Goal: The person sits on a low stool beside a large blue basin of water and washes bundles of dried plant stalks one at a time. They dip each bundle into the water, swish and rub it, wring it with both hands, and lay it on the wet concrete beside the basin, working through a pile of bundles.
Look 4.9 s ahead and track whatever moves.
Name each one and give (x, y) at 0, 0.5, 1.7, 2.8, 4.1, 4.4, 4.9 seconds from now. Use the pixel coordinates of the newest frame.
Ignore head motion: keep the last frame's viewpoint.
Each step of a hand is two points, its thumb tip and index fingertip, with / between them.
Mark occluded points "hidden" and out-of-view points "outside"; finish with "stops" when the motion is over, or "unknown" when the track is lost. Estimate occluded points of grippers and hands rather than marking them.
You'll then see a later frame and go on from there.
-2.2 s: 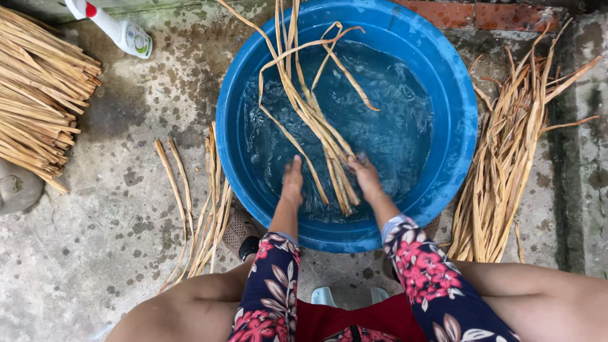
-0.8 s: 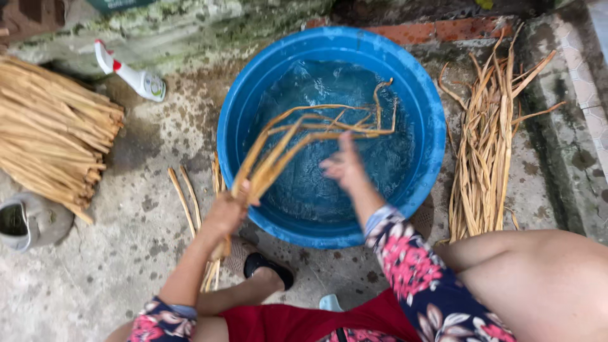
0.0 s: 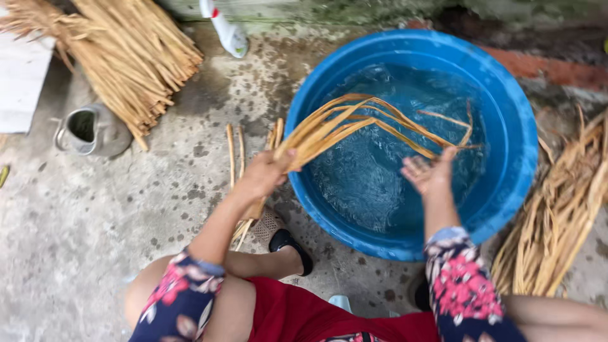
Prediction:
bundle of dried tan stalks: (337, 119) (403, 172) (364, 93) (355, 127) (346, 115) (347, 114) (356, 108)
left hand: (292, 152)/(295, 171) (354, 219)/(339, 230) (348, 155)/(351, 156) (367, 188)/(363, 192) (359, 190)/(358, 194) (362, 191)/(352, 195) (358, 190)/(357, 198)
right hand: (457, 143)/(433, 156) (402, 150)/(402, 152) (401, 150)/(398, 147) (367, 188)/(368, 183) (357, 188)/(359, 188) (360, 204)/(361, 203) (390, 175)/(391, 179)

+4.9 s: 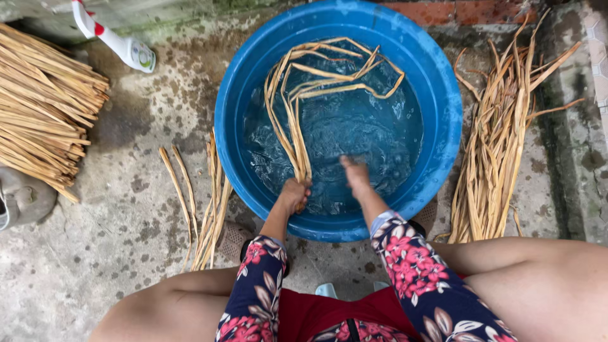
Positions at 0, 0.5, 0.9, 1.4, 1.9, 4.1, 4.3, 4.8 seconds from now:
bundle of dried tan stalks: (285, 95) (341, 141) (291, 123) (370, 139) (336, 130) (506, 171) (493, 168) hidden
left hand: (311, 176)/(313, 184) (337, 215)/(327, 232) (249, 185)/(256, 206) (323, 194)/(316, 199) (307, 186)/(299, 180) (525, 99)/(515, 73) (389, 112)/(382, 94) (184, 120)/(180, 115)
right hand: (338, 152)/(341, 155) (334, 135)/(331, 139) (373, 106)/(364, 112) (385, 112)/(379, 115) (302, 180)/(307, 174) (485, 243)/(488, 244) (471, 250)/(484, 251) (519, 202)/(539, 186)

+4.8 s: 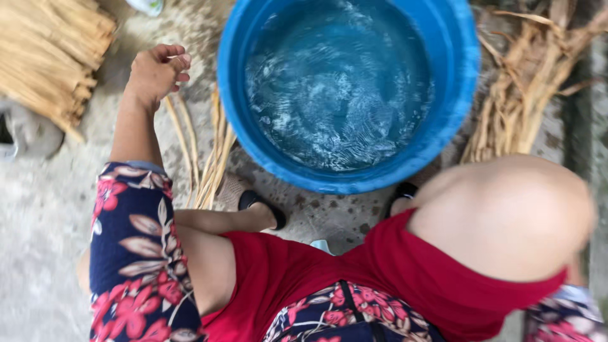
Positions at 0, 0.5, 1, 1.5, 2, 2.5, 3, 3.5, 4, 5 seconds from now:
bundle of dried tan stalks: (209, 166) (209, 166) (213, 165) (221, 162) (91, 117) (86, 50) (149, 30) (154, 20) (151, 16) (20, 82)
single bent stalk with a thick brown end: hidden hidden hidden hidden (142, 92) (188, 22) outside outside (258, 3) outside
left hand: (186, 58)/(182, 53) (208, 164)/(194, 161) (227, 154)/(188, 158) (230, 161)/(220, 160) (124, 86)/(137, 98) (157, 17)/(176, 43) (216, 8)/(234, 23) (229, 12)/(232, 19) (222, 8)/(225, 21) (65, 50)/(65, 49)
right hand: (527, 176)/(551, 162) (526, 111)/(536, 83) (535, 105)/(538, 71) (538, 101)/(533, 68) (463, 76)/(455, 52) (282, 89)/(265, 60) (297, 17)/(296, 9) outside/(292, 3) (294, 24)/(292, 27) outside

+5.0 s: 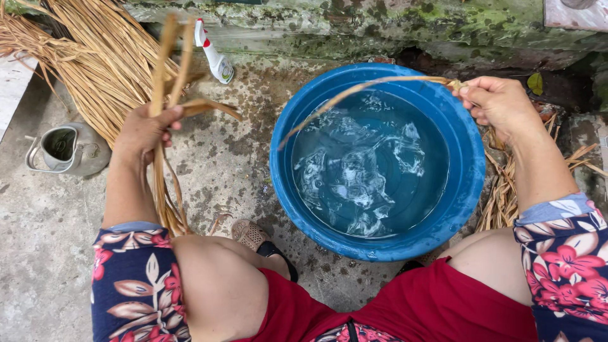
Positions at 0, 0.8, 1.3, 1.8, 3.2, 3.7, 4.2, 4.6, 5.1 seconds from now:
bundle of dried tan stalks: (158, 128) (92, 136) (171, 174) (350, 120) (353, 154) (344, 163) (346, 158) (347, 152) (347, 158)
single bent stalk with a thick brown end: (380, 82) (224, 124) (212, 171) stops
left hand: (181, 109)/(177, 107) (98, 110)/(86, 116) (245, 169)/(240, 143) (345, 112)/(346, 94) (349, 185)/(360, 190) (352, 207)/(344, 209) (352, 202)/(350, 200) (348, 199)/(349, 213) (359, 221)/(355, 222)
right hand: (462, 91)/(459, 95) (230, 99)/(221, 71) (262, 181)/(244, 116) (375, 157)/(391, 141) (353, 183)/(356, 188) (361, 204)/(364, 204) (356, 213)/(355, 211) (354, 216)/(355, 215) (348, 222)/(348, 219)

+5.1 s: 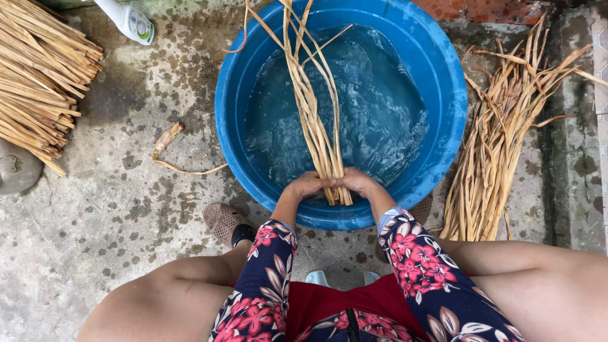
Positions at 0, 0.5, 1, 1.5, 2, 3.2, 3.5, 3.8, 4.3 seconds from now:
bundle of dried tan stalks: (312, 109) (314, 100) (302, 95) (336, 164) (276, 109) (333, 151) (277, 124) (280, 123) (308, 160)
left hand: (336, 178)/(333, 178) (335, 169)/(330, 172) (327, 171)/(330, 178) (286, 222)/(288, 213) (254, 170)/(253, 174) (302, 204)/(287, 205) (213, 166)/(209, 169) (260, 165)/(249, 173) (233, 201)/(237, 199)
right hand: (324, 182)/(324, 177) (319, 196)/(315, 187) (311, 148)/(315, 143) (351, 120)/(355, 123) (261, 140)/(261, 132) (332, 113)/(333, 117) (398, 105)/(388, 108) (272, 128)/(268, 137) (405, 105)/(396, 107)

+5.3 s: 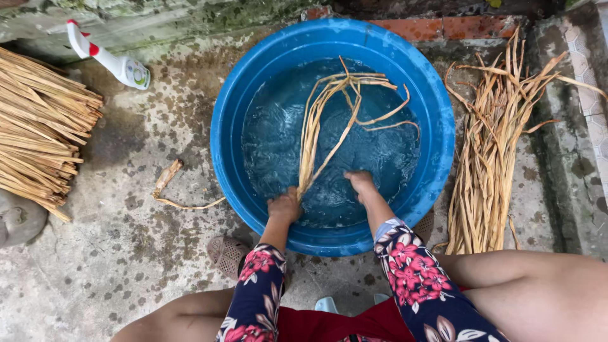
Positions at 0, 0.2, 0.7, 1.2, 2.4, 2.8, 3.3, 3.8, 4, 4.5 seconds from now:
bundle of dried tan stalks: (315, 123) (315, 125) (314, 136) (300, 168) (293, 152) (308, 149) (338, 134) (330, 131) (332, 126) (306, 136)
left hand: (300, 206)/(292, 188) (293, 199)/(291, 189) (324, 198)/(311, 200) (234, 221)/(233, 236) (303, 223)/(294, 245) (270, 197)/(263, 202) (291, 197)/(288, 194) (338, 216)/(329, 203) (329, 191)/(324, 193) (302, 148)/(304, 153)
right hand: (341, 171)/(345, 170) (369, 160)/(380, 163) (296, 178)/(300, 178) (391, 117)/(377, 121) (282, 170)/(280, 172) (390, 126)/(379, 129) (308, 171)/(311, 163) (314, 179)/(313, 185) (324, 178)/(327, 191) (331, 200)/(338, 199)

